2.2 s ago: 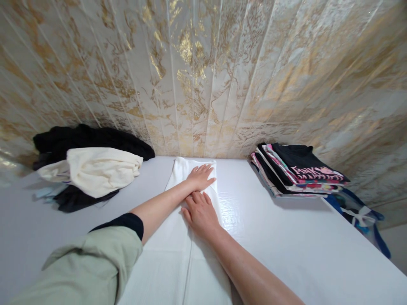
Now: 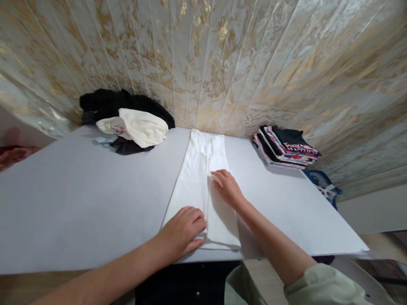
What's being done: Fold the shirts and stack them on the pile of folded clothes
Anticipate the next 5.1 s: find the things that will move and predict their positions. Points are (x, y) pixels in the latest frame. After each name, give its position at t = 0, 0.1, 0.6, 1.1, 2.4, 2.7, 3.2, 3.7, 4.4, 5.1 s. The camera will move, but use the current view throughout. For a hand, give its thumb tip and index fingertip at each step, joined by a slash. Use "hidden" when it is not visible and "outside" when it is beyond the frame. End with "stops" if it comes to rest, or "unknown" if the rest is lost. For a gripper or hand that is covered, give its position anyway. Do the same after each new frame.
white buttoned shirt: (202, 188) (202, 186) (203, 184) (202, 183) (202, 181) (204, 180) (205, 183) (205, 183) (206, 169) (205, 170)
left hand: (203, 239)/(205, 232) (203, 233)/(202, 233) (198, 230)/(196, 235) (204, 236)/(210, 225) (196, 228)/(204, 221) (203, 233)/(210, 228) (203, 242)/(209, 243) (187, 240)/(194, 235) (190, 185)/(194, 186) (184, 187)/(190, 186)
right hand: (215, 180)/(210, 173) (215, 182)/(208, 179) (215, 184)/(211, 184) (222, 177)/(213, 172) (218, 166)/(213, 164) (230, 214)/(221, 214) (235, 227)/(234, 234) (214, 241)/(204, 236) (218, 190)/(209, 187) (207, 186)/(202, 184)

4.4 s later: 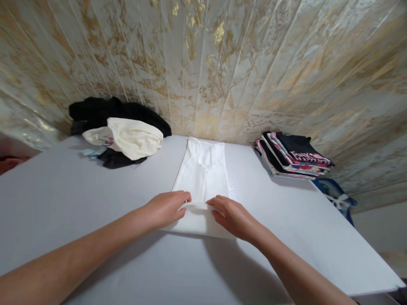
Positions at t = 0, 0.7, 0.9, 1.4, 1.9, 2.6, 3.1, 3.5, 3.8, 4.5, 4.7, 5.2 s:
white buttoned shirt: (203, 187) (202, 187) (201, 186) (202, 187) (202, 188) (203, 172) (204, 163) stops
left hand: (184, 207)/(189, 208) (177, 210)/(184, 207) (177, 205)/(181, 207) (182, 202)/(183, 206) (182, 199)/(185, 202) (195, 144)/(196, 142) (196, 135)/(197, 133) (193, 138)/(193, 135) stops
right hand: (217, 213)/(206, 209) (204, 208)/(199, 205) (203, 210)/(201, 210) (202, 214)/(203, 211) (210, 216)/(208, 212) (212, 151)/(213, 151) (213, 139)/(210, 139) (220, 141)/(219, 142) (223, 147)/(222, 147) (222, 142)/(222, 142) (222, 140)/(222, 142) (224, 148)/(226, 147)

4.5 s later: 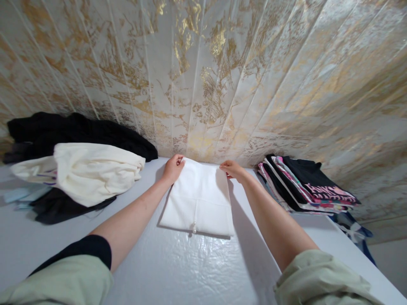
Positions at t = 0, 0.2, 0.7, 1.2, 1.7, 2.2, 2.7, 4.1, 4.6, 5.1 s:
white buttoned shirt: (199, 199) (199, 199) (198, 199) (201, 197) (201, 194) (197, 197) (197, 240) (192, 252) (195, 248) (190, 253)
left hand: (185, 162)/(185, 159) (184, 162)/(185, 159) (184, 162)/(185, 159) (182, 162)/(183, 158) (180, 160)/(181, 157) (182, 163)/(185, 161) (167, 178)/(169, 176) (171, 188)/(181, 195) (216, 186)/(215, 178) (223, 193)/(221, 191)
right hand: (220, 167)/(220, 168) (220, 166)/(220, 168) (224, 176)/(225, 175) (228, 171)/(225, 163) (223, 169)/(223, 167) (192, 183)/(197, 172) (190, 222)/(193, 202) (180, 196)/(185, 200) (181, 199)/(182, 196) unknown

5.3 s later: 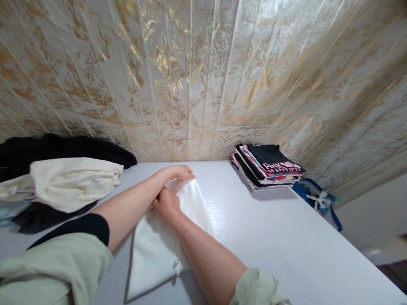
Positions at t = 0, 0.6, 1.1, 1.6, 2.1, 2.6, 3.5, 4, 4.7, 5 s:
white buttoned shirt: (169, 239) (160, 242) (138, 218) (150, 267) (170, 235) (172, 234) (171, 238) (171, 239) (175, 237) (177, 231)
left hand: (194, 181)/(192, 182) (149, 175)/(154, 176) (69, 191)/(81, 179) (108, 210)/(109, 205) (139, 192)/(139, 187) (140, 194)/(141, 190) (142, 191)/(143, 192) stops
right hand: (152, 197)/(153, 196) (131, 202)/(144, 200) (161, 189)/(174, 191) (182, 186)/(187, 188) (193, 187)/(193, 188) (193, 188)/(194, 181) (175, 190)/(171, 189) (177, 189)/(175, 189) (167, 186)/(165, 181) outside/(101, 304)

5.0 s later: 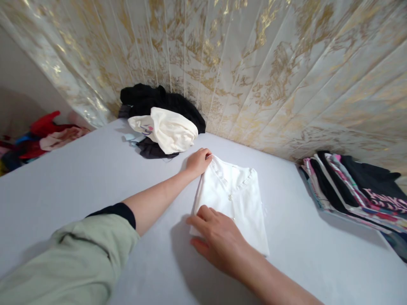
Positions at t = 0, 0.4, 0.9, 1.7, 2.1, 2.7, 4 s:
white buttoned shirt: (232, 203) (229, 198) (222, 203) (225, 207) (225, 206) stops
left hand: (211, 156)/(211, 157) (209, 156)/(211, 157) (210, 155)/(210, 155) (211, 156)/(211, 157) (218, 158)/(221, 154) (233, 183)/(232, 170) (235, 179)/(238, 173)
right hand: (196, 233)/(191, 225) (208, 222)/(203, 226) (232, 192)/(223, 188) (235, 165)/(231, 164) (237, 164)/(234, 159) (238, 164)/(233, 163) (258, 180)/(253, 174)

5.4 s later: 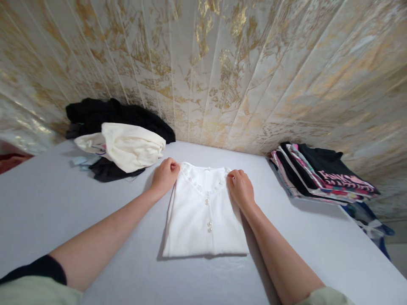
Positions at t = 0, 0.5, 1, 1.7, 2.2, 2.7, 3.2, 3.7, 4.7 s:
left hand: (177, 167)/(177, 167) (178, 167)/(179, 169) (173, 187)/(169, 199) (176, 198)/(168, 207) (172, 201)/(167, 207) (185, 210)/(184, 190) (182, 200)/(181, 184) (177, 184)/(169, 191) (182, 188)/(178, 171)
right hand: (232, 178)/(229, 177) (184, 230)/(179, 227) (189, 239)/(179, 237) (180, 249)/(173, 249) (168, 259)/(166, 257) (207, 210)/(200, 201) (227, 194)/(233, 182) (234, 194)/(235, 194) (227, 193)/(229, 178)

